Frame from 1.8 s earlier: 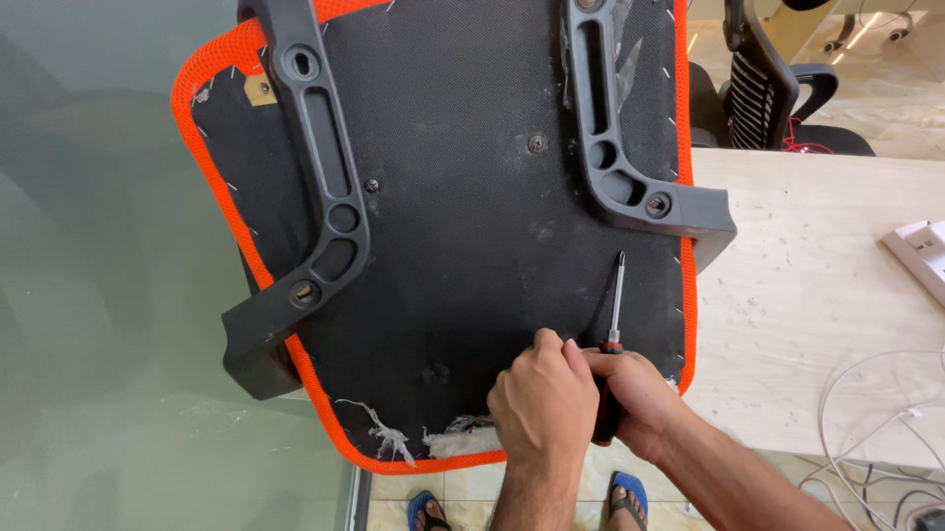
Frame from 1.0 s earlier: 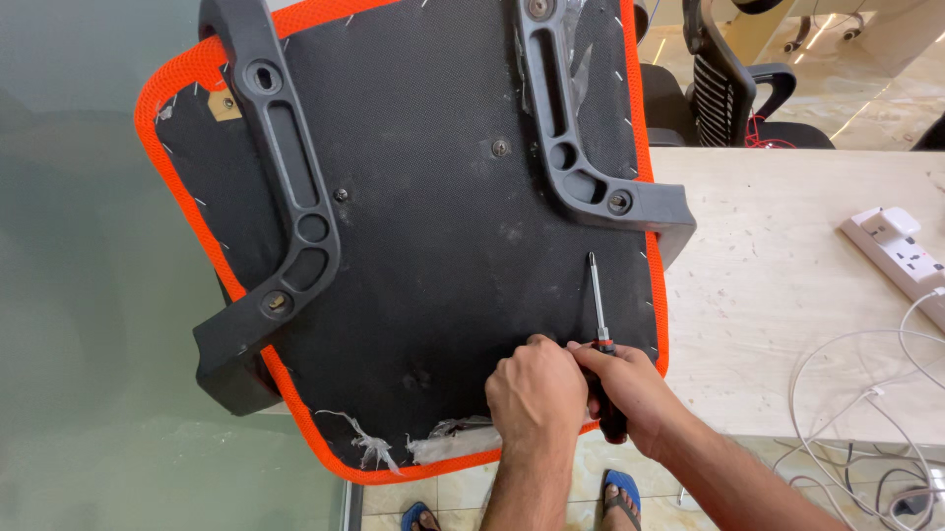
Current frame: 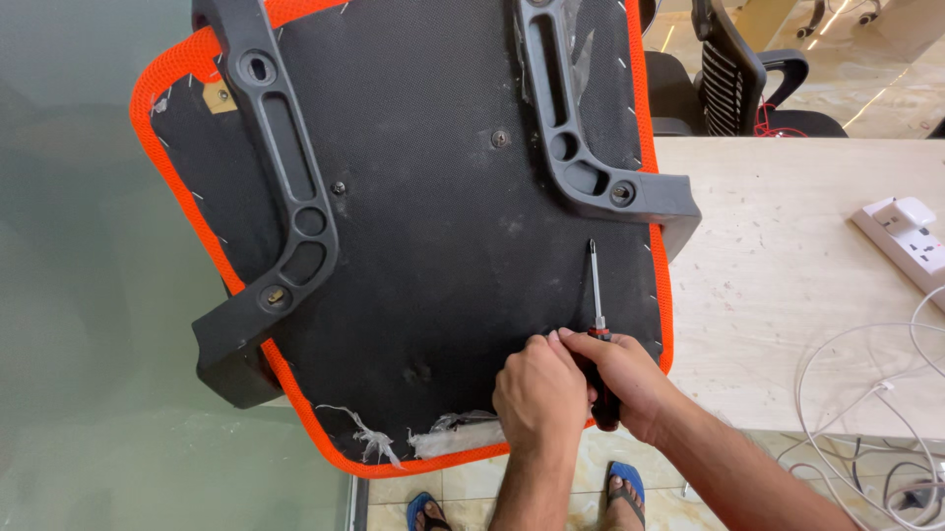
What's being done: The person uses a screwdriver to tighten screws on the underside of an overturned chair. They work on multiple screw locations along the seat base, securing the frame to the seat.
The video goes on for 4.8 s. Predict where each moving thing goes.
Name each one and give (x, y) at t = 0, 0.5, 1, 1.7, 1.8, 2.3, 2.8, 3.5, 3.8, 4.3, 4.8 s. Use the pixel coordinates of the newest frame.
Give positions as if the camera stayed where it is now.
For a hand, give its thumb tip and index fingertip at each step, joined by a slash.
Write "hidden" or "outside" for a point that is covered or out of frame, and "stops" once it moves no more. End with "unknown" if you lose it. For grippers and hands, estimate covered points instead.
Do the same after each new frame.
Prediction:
left hand: (554, 335)/(561, 364) (556, 340)/(540, 365) (546, 338)/(575, 363) (558, 339)/(545, 356) (559, 338)/(546, 357) (552, 333)/(550, 368) (556, 340)/(547, 365) (552, 349)/(540, 366) (563, 355)/(546, 364) (549, 344)/(536, 358) (555, 341)/(534, 364)

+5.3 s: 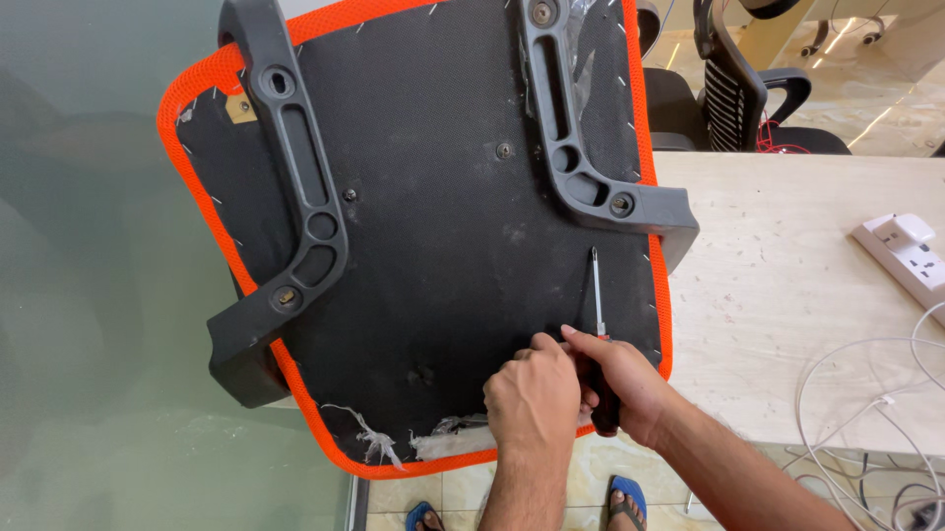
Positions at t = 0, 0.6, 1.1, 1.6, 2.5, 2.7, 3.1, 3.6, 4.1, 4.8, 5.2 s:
red and black screwdriver: (601, 339) (600, 340) (600, 340) (601, 342) (590, 351) (595, 347) (587, 356) (533, 358) (489, 387) (506, 244) (504, 236)
left hand: (559, 348)/(538, 370) (552, 343)/(565, 381) (558, 346)/(544, 372) (552, 340)/(565, 378) (555, 362)/(553, 389) (560, 365)/(554, 387) (564, 380)/(556, 392) (529, 419)/(496, 407) (514, 483)/(509, 483) (527, 279)/(544, 293) (538, 284)/(528, 293)
right hand: (567, 326)/(575, 372) (563, 334)/(575, 374) (564, 334)/(574, 376) (563, 339)/(569, 372) (555, 354)/(558, 378) (557, 351)/(554, 373) (553, 359)/(550, 387) (497, 352)/(498, 378) (487, 320)/(470, 348) (494, 184)/(474, 199) (494, 177)/(479, 191)

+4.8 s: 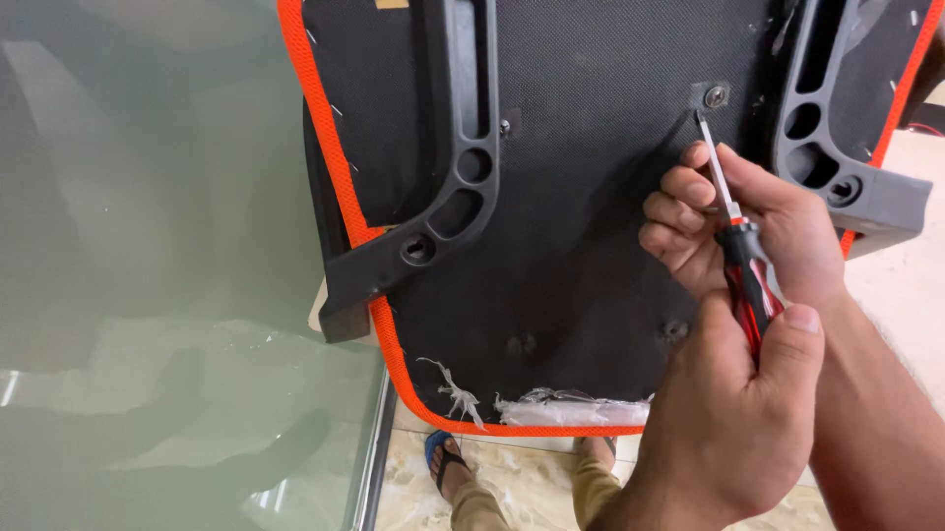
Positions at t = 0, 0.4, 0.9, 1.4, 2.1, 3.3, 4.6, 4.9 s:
red and black screwdriver: (738, 236) (726, 219) (739, 219) (770, 187) (822, 162) (839, 170) (861, 169) (831, 184)
small dark metal screw: (716, 96) (716, 96) (716, 96) (712, 85) hidden hidden hidden (744, 78)
left hand: (805, 309)/(775, 312) (792, 307)/(735, 300) (795, 307)/(757, 299) (818, 249)/(875, 269) outside/(914, 194) outside outside outside
right hand: (723, 141)/(699, 160) (719, 128)/(703, 148) (731, 126)/(723, 136) (736, 103)/(731, 115) (756, 79)/(759, 92) (754, 100)/(771, 82) (749, 82)/(754, 76) (749, 81)/(747, 78)

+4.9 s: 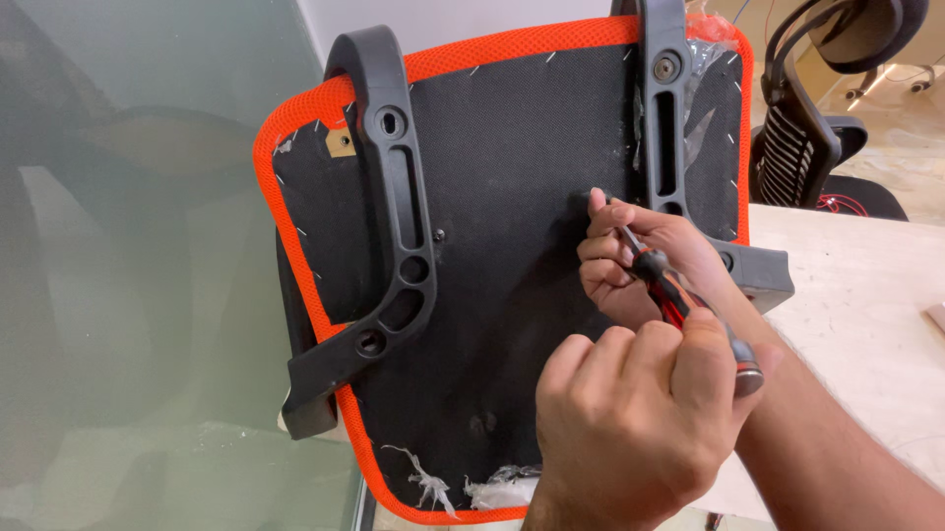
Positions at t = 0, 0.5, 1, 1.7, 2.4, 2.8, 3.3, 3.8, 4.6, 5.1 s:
red and black screwdriver: (653, 268) (637, 273) (638, 280) (635, 278) (639, 296) (629, 297) (640, 289) (644, 290) (637, 304) (641, 309)
left hand: (763, 343)/(697, 327) (736, 330)/(647, 383) (633, 330)/(723, 403) (646, 320)/(684, 365) (704, 366)/(667, 366) (680, 377)/(627, 371) (622, 320)/(687, 361) (670, 329)/(705, 359) (683, 377)/(677, 386) (694, 384)/(674, 401)
right hand: (609, 200)/(603, 199) (611, 202)/(599, 202) (606, 200)/(597, 197) (612, 195)/(605, 199) (609, 195)/(607, 199) (612, 200)/(604, 198) (626, 207)/(601, 201) (623, 213)/(620, 216) (615, 214)/(628, 232) (626, 214)/(629, 218)

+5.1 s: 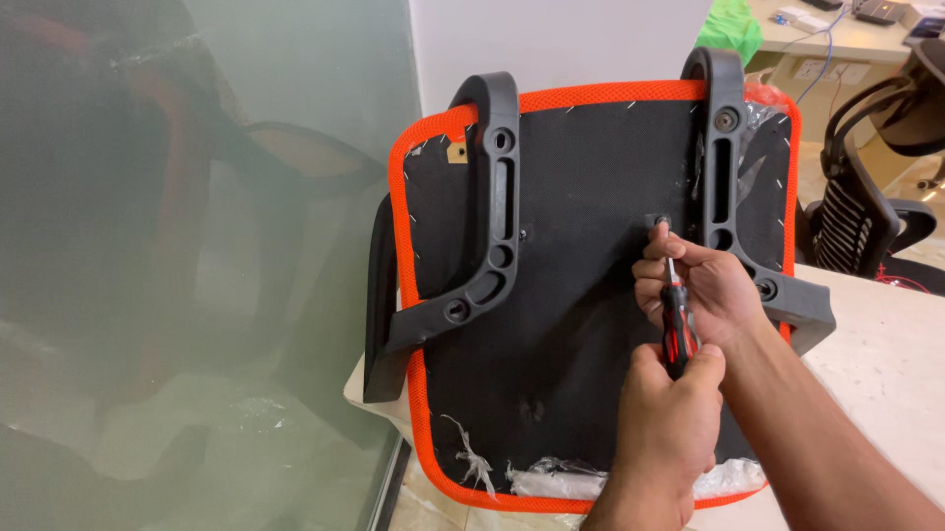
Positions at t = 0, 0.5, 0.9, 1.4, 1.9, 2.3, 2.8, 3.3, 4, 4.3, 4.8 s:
red and black screwdriver: (675, 299) (676, 297) (688, 292) (683, 290) (683, 302) (667, 294) (674, 296) (668, 290) (678, 286) (681, 284) (686, 272)
small dark metal screw: (663, 221) (663, 222) (663, 221) (663, 220) (663, 220) (647, 208) (655, 216) (654, 215) (656, 221) hidden hidden
left hand: (715, 347)/(700, 370) (693, 322)/(705, 363) (732, 350)/(746, 395) (757, 368)/(710, 370) (737, 385)/(712, 404) (714, 375)/(696, 391) (713, 373)/(703, 404) (707, 352)/(693, 392) (731, 342)/(727, 384) (739, 333)/(725, 370) (742, 320)/(689, 358)
right hand: (665, 232)/(667, 233) (661, 229)/(667, 233) (664, 225)/(663, 227) (661, 226)/(657, 224) (665, 222)/(641, 218) (658, 216)/(642, 212) (666, 219)/(641, 228) (657, 221)/(639, 223) (657, 225)/(644, 220) (655, 226)/(656, 223) (651, 223)/(656, 223)

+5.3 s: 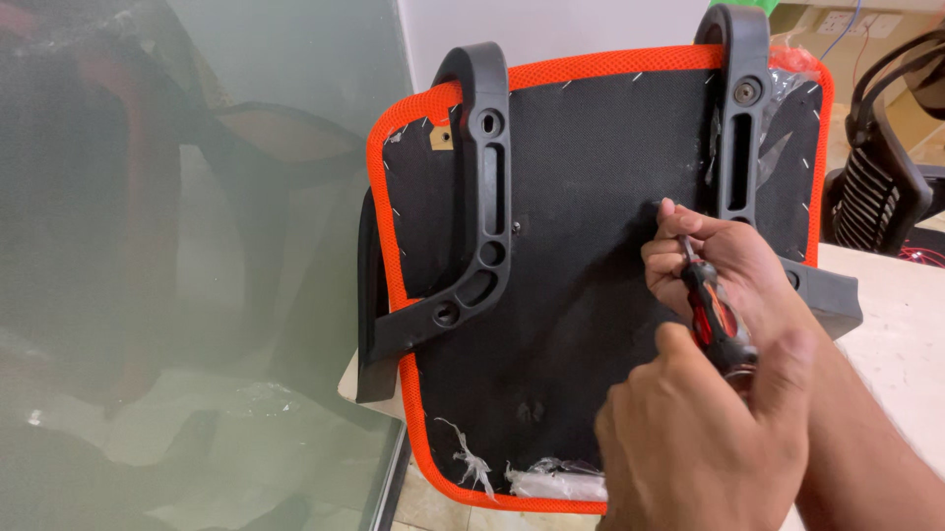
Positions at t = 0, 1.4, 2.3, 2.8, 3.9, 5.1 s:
red and black screwdriver: (701, 279) (692, 289) (695, 290) (689, 295) (683, 300) (688, 290)
left hand: (780, 338)/(722, 380) (724, 321)/(745, 402) (746, 353)/(697, 402) (733, 362)/(681, 398) (726, 386)/(670, 372) (675, 319)/(740, 362)
right hand: (668, 209)/(672, 210) (675, 204)/(675, 210) (676, 204)/(669, 206) (678, 203)/(670, 205) (680, 207)/(672, 206) (689, 214)/(668, 209)

